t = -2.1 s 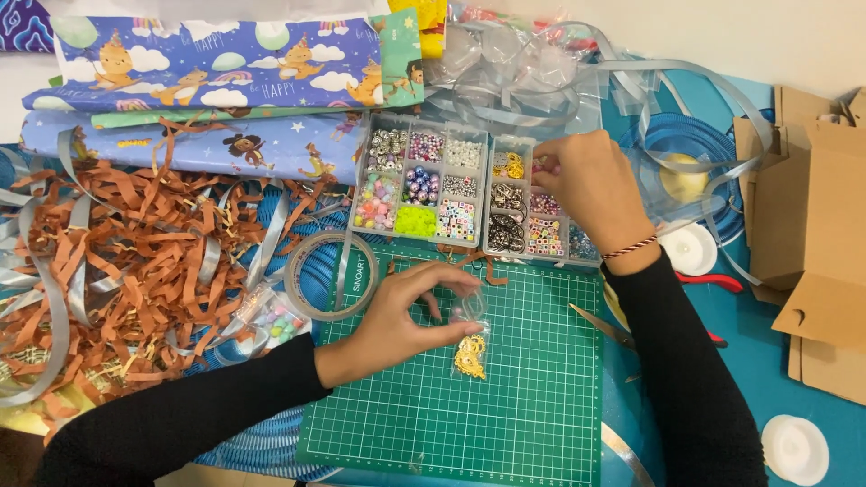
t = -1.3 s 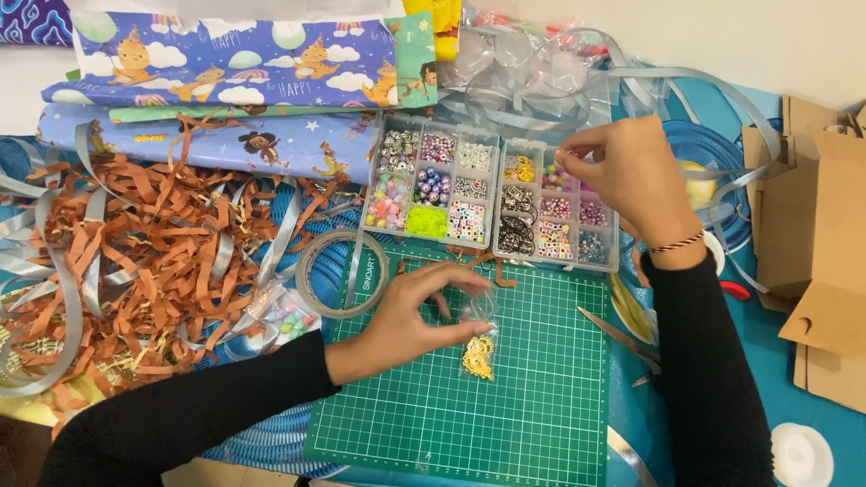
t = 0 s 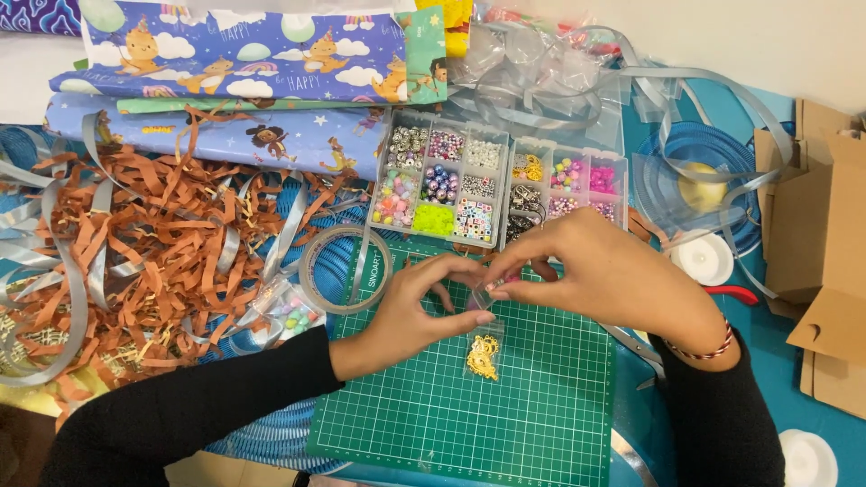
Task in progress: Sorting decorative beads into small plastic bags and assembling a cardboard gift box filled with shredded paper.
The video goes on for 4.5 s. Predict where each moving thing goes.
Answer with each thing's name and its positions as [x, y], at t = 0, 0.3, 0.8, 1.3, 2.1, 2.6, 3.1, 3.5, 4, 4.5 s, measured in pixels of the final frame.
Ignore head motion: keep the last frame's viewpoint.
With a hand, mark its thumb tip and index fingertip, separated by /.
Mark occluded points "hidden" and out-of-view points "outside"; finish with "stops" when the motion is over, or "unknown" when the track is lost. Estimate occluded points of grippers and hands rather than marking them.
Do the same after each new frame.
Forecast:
right hand: [499, 292]/[476, 281] [495, 298]/[472, 280] [514, 250]/[506, 240] [562, 184]/[563, 175] [580, 167]/[575, 159] [562, 179]/[564, 169] [568, 158]/[573, 158] [504, 285]/[488, 289] [502, 294]/[473, 271] [564, 187]/[555, 179]

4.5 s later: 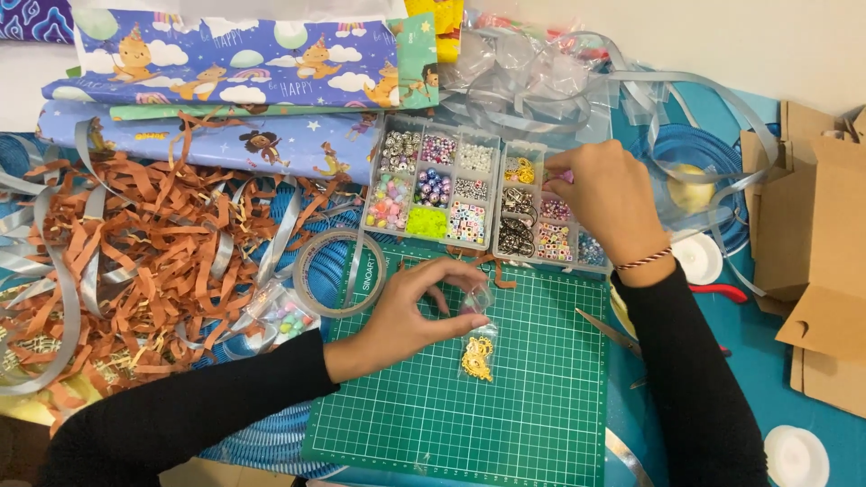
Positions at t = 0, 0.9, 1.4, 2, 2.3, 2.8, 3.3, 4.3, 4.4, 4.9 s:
mint green bead: hidden [552, 160] [486, 258] [480, 283] [487, 289] hidden hidden hidden hidden hidden
right hand: [555, 189]/[546, 181] [566, 169]/[558, 157] [500, 264]/[482, 252] [490, 286]/[474, 280] [497, 295]/[479, 288] [571, 174]/[564, 166] [551, 185]/[552, 171] [549, 182]/[555, 178] [550, 182]/[557, 178] [568, 162]/[572, 159]

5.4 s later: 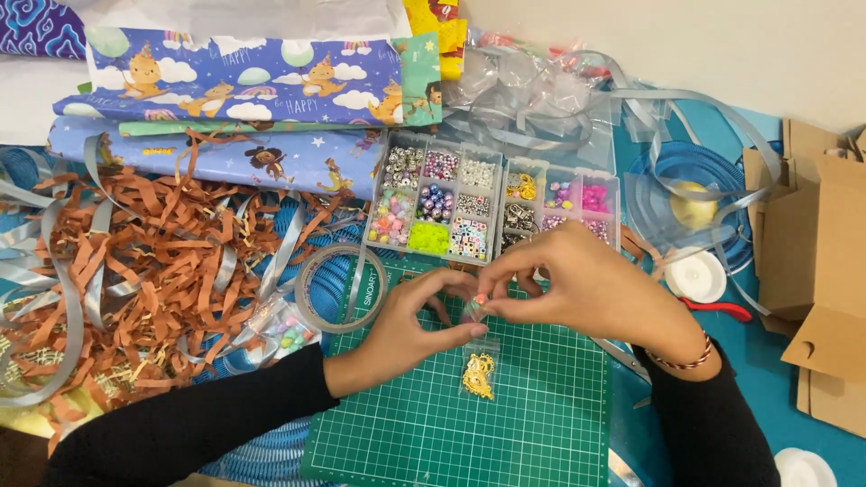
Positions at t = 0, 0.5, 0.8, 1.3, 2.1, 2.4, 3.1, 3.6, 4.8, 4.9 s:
small clear zip bag for pastel beads: [474, 313] [473, 306] [460, 302] [461, 313] [461, 303] [464, 340] [482, 337] [470, 321] [479, 352] [473, 359]
left hand: [482, 329]/[482, 286] [477, 320]/[482, 280] [455, 287]/[483, 278] [456, 291]/[455, 247] [472, 313]/[485, 296] [475, 318]/[482, 332] [471, 317]/[476, 342] [470, 304]/[481, 320] [484, 335]/[478, 341] [483, 341]/[479, 339]
right hand: [487, 305]/[474, 298] [493, 304]/[474, 293] [524, 264]/[513, 256] [566, 194]/[565, 186] [484, 297]/[484, 297] [476, 315]/[479, 328] [500, 319]/[499, 332] [486, 313]/[492, 329] [508, 336]/[482, 331] [502, 335]/[473, 327]

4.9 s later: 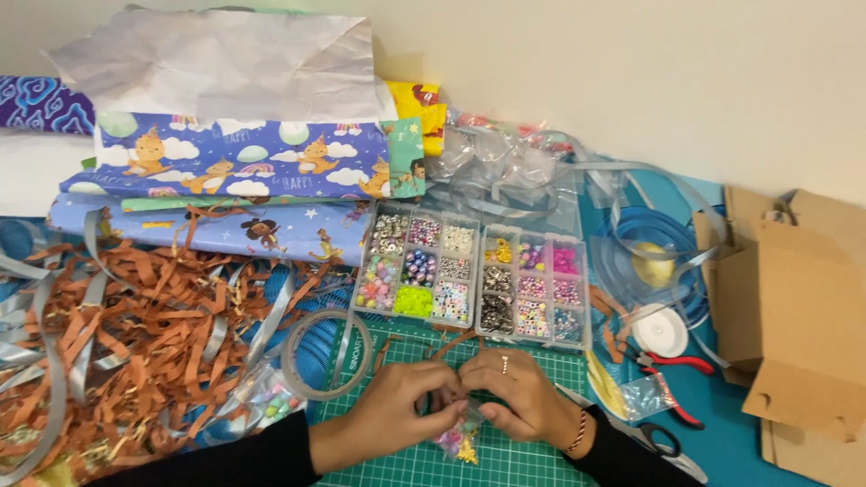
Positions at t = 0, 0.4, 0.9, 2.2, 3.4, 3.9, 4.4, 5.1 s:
small clear zip bag for pastel beads: [457, 426] [461, 444] [429, 462] stops
small clear zip bag for metal clasps: hidden hidden [556, 215] [456, 402] [462, 425] [466, 422] [459, 426] [453, 419]
left hand: [466, 406]/[462, 404] [467, 412]/[477, 403] [446, 386]/[464, 369] [459, 417]/[470, 371] [463, 465]/[483, 408] [469, 452]/[483, 407] [471, 458]/[482, 413] [472, 442]/[480, 411]
right hand: [483, 404]/[456, 393] [504, 370]/[496, 357] [549, 218]/[556, 210] [474, 427]/[479, 434] [472, 416]/[476, 428] [495, 443]/[483, 430] [488, 437]/[476, 427] [478, 456]/[463, 418]

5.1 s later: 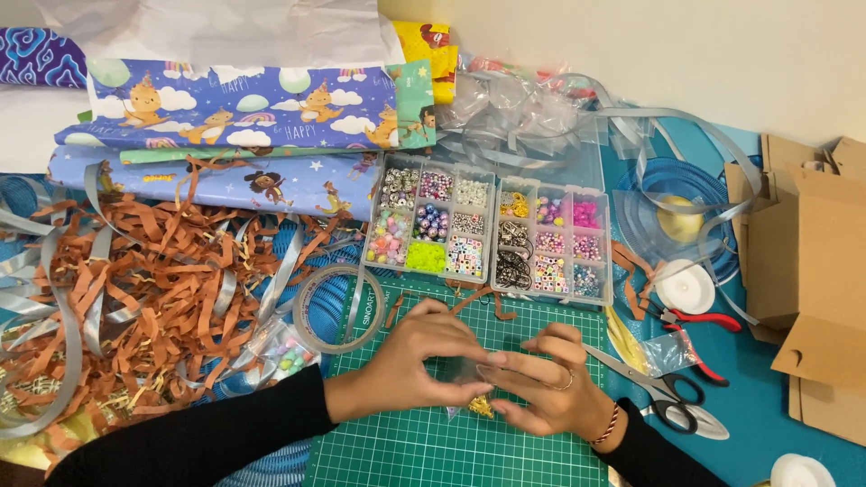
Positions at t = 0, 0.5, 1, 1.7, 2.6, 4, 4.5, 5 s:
small clear zip bag for metal clasps: [471, 371] [482, 366] [477, 371] [480, 357] [471, 344] [475, 332] stops
silver keyring clasp: hidden hidden hidden [518, 208] [483, 334] hidden hidden hidden
silver keyring clasp: hidden hidden hidden hidden hidden [508, 231] [520, 211] [473, 331]
left hand: [491, 392]/[499, 362] [489, 393]/[499, 353] [484, 401]/[500, 356] [482, 374]/[495, 334] [479, 365]/[483, 317] [475, 353]/[484, 319] [478, 357]/[480, 313] [477, 356]/[483, 310]
right hand: [496, 406]/[480, 370] [545, 295]/[541, 283] [503, 231]/[523, 245] [525, 213]/[523, 210] [503, 340]/[479, 327] [517, 235]/[513, 225] [542, 218]/[528, 206] [503, 340]/[483, 335]

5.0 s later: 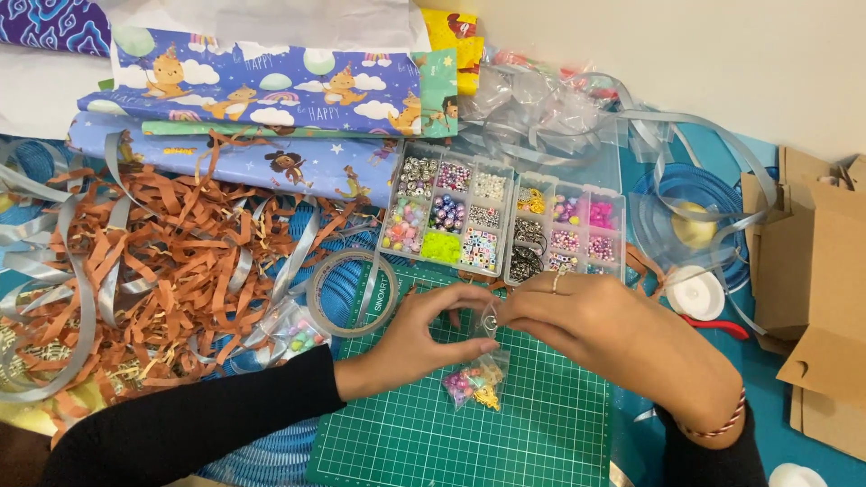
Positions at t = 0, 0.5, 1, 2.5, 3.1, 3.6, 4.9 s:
small clear zip bag for metal clasps: [489, 326] [486, 324] [484, 317] [480, 311] [487, 359] [499, 356] [499, 356]
small zip bag of tiny silver findings: [692, 357] [692, 357] [692, 357] [692, 357] [692, 357] [692, 357] [649, 316]
left hand: [491, 345]/[498, 301] [490, 341]/[496, 296] [490, 334]/[499, 295] [475, 306]/[478, 320] [487, 342]/[482, 350] [488, 337]/[481, 324] [272, 304]/[283, 290]
right hand: [520, 331]/[499, 324] [534, 315]/[493, 312] [549, 317]/[514, 299] [495, 323]/[531, 335] [507, 356]/[524, 371] [706, 309]/[684, 288] [666, 329]/[670, 310]

